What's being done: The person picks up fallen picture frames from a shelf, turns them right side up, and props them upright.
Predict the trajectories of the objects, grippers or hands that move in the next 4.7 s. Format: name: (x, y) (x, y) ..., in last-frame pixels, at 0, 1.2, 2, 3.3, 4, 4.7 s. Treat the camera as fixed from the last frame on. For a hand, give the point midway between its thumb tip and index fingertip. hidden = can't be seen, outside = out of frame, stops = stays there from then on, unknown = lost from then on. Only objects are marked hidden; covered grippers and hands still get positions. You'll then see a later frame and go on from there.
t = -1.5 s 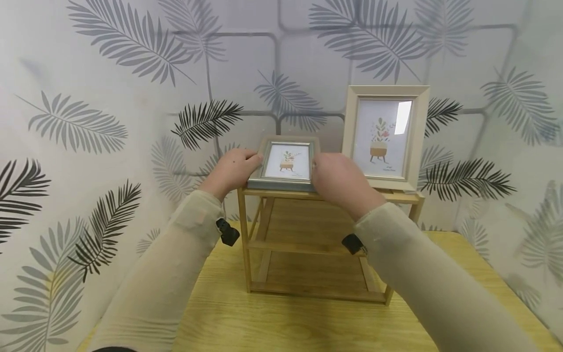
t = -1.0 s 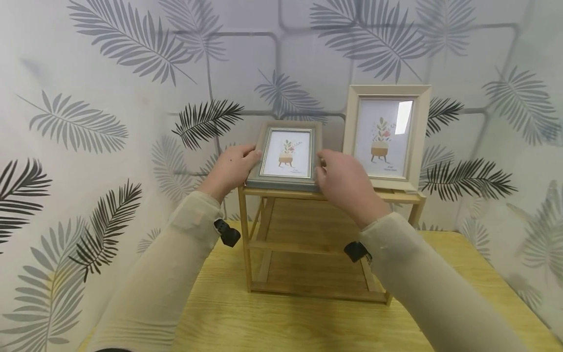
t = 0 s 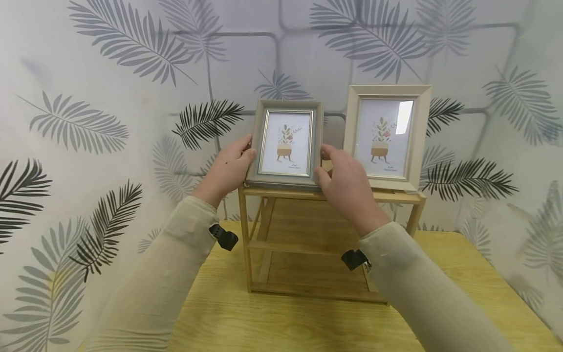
gray-blue picture frame: (286, 144) (286, 134) (282, 132) (266, 132) stops
right hand: (316, 160) (315, 156) (307, 164) (277, 171) (270, 171) (269, 168)

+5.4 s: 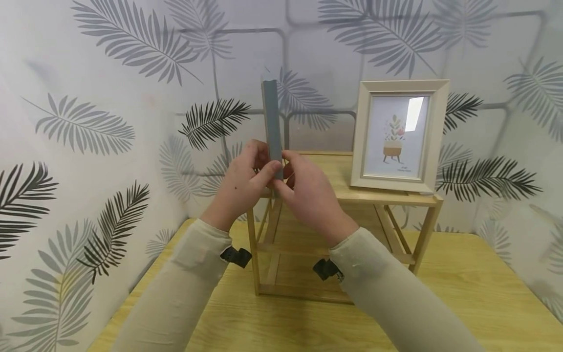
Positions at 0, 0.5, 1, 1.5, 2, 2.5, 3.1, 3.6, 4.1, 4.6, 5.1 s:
right hand: (276, 169) (276, 169) (288, 159) (295, 152) (290, 147) (286, 141) (284, 140) (284, 139) (286, 140) stops

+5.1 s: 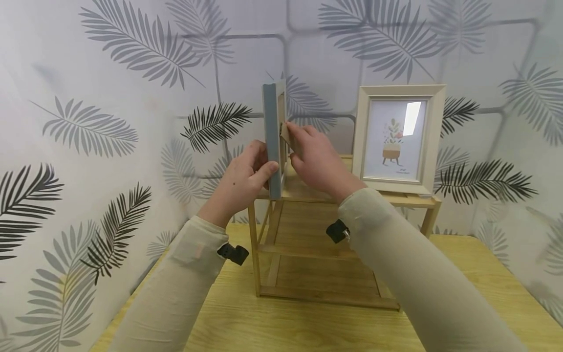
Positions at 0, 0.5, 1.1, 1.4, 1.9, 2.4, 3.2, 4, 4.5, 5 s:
left hand: (279, 160) (279, 160) (279, 161) (278, 161) (278, 161) (278, 162) (278, 162) (272, 154) (268, 145) (269, 142)
right hand: (290, 142) (292, 141) (294, 139) (294, 138) (298, 143) (285, 175) (277, 179) stops

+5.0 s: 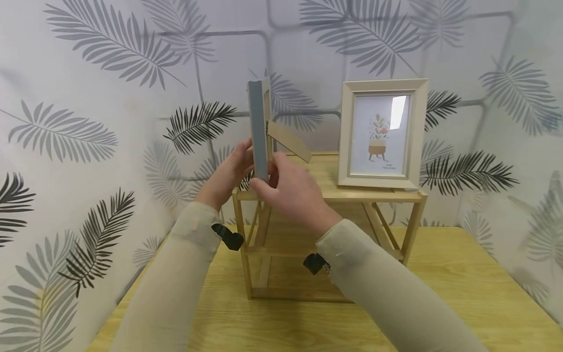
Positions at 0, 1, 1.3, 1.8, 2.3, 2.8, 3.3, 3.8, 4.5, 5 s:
gray-blue picture frame: (260, 133) (265, 132) (266, 132) (267, 133) (268, 133) (269, 133) (271, 133) stops
left hand: (254, 142) (261, 145) (257, 147) (255, 148) (252, 150) (251, 152) (250, 154) (246, 155) stops
right hand: (263, 178) (265, 175) (271, 171) (277, 169) (281, 170) (289, 172) (297, 170) (300, 170) (303, 155) (307, 152)

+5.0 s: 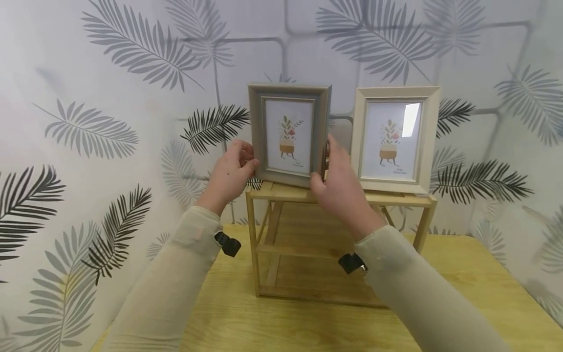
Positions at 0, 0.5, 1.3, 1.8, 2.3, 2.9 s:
gray-blue picture frame: (289, 135) (289, 135) (293, 135) (301, 133) (304, 133) hidden
right hand: (319, 155) (318, 167) stops

